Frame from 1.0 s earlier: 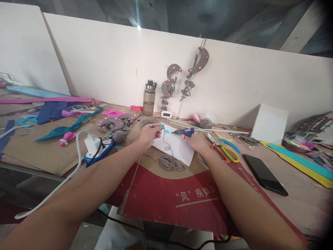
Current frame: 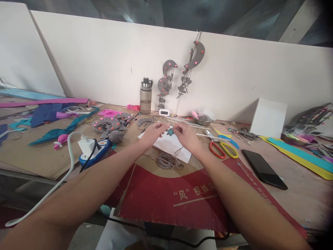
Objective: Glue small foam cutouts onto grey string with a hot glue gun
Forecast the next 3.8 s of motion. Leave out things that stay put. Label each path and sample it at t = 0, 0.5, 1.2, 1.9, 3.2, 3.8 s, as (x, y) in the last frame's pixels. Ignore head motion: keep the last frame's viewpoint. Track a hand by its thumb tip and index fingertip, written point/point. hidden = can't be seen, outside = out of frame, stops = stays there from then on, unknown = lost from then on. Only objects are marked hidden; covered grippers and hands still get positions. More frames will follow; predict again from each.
left hand: (169, 126)/(169, 130) (171, 133)/(168, 136) (170, 128)/(164, 128) (172, 129)/(168, 130) stops

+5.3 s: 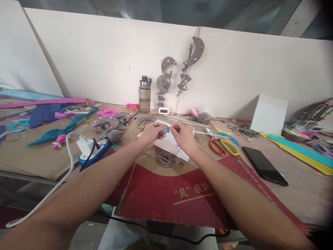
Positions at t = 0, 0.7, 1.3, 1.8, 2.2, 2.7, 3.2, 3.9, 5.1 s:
blue hot glue gun: hidden hidden hidden hidden hidden (190, 131) (188, 130) (184, 130) (186, 112)
small teal and grey foam cutout: (166, 130) (168, 128) (167, 129) (168, 129) (168, 131) (162, 126) (145, 120) (154, 118) (159, 120)
left hand: (168, 127)/(166, 128) (170, 129)/(168, 128) (169, 126)/(166, 128) (170, 128)/(167, 130) (170, 130)/(170, 130) (164, 125)/(162, 127) (147, 117)/(144, 118) (155, 117)/(152, 120) (160, 118)/(158, 122)
right hand: (172, 128)/(171, 129) (173, 129)/(171, 130) (171, 131)/(169, 131) (172, 128)/(171, 127) (173, 129)/(171, 131) (170, 130)/(168, 133) (167, 127)/(166, 131) (186, 134)/(191, 137) (182, 123)/(181, 119)

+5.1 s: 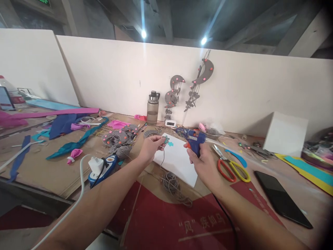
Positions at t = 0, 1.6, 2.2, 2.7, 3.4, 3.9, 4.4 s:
blue hot glue gun: (195, 140) (187, 148) (188, 148) (195, 143) (199, 158) stops
small teal and grey foam cutout: (166, 140) (169, 141) (168, 141) (165, 139) (168, 139) (168, 141) (171, 144)
right hand: (190, 148)/(189, 142) (185, 156)/(185, 151) (185, 156)/(185, 151) (194, 148)/(194, 152) (177, 146)/(182, 140) (174, 141)/(174, 141) (175, 141)/(174, 143)

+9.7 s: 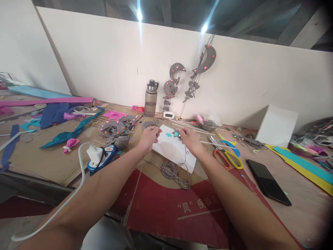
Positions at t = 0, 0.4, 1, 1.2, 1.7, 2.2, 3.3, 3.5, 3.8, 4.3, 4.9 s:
blue hot glue gun: (199, 145) (199, 145) (199, 145) (199, 145) (199, 145) (199, 145) (199, 145) (199, 145) (199, 145) (185, 140) (196, 135)
small teal and grey foam cutout: (176, 134) (172, 137) (172, 135) (172, 134) (171, 135) (170, 134) (170, 133) (170, 133) (168, 133) (162, 129) (165, 130)
left hand: (163, 129)/(161, 131) (173, 131)/(171, 137) (173, 132)/(171, 134) (173, 133)/(171, 135) (172, 134)/(169, 135) (171, 133)/(168, 133) (170, 132)/(169, 134) (171, 132)/(169, 133) (170, 132)/(168, 133) (163, 127)/(161, 128) (165, 129)/(163, 130)
right hand: (179, 130)/(179, 135) (175, 132)/(175, 135) (175, 133)/(174, 128) (174, 134)/(172, 129) (176, 133)/(174, 135) (176, 134)/(174, 132) (176, 132)/(175, 134) (176, 133)/(174, 133) (173, 134)/(172, 135) (190, 142)/(188, 149) (197, 143)/(198, 140)

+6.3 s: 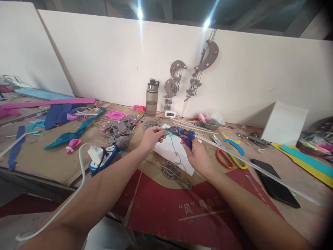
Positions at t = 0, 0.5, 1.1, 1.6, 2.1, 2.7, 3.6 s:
blue hot glue gun: (185, 136) (185, 136) (194, 136) (196, 139) (198, 143) stops
right hand: (184, 143)/(184, 138) (184, 144)/(184, 139) (192, 140)/(196, 143) (182, 139)/(186, 135) (175, 130)/(174, 133) (173, 128)/(172, 133) (171, 131)/(173, 136)

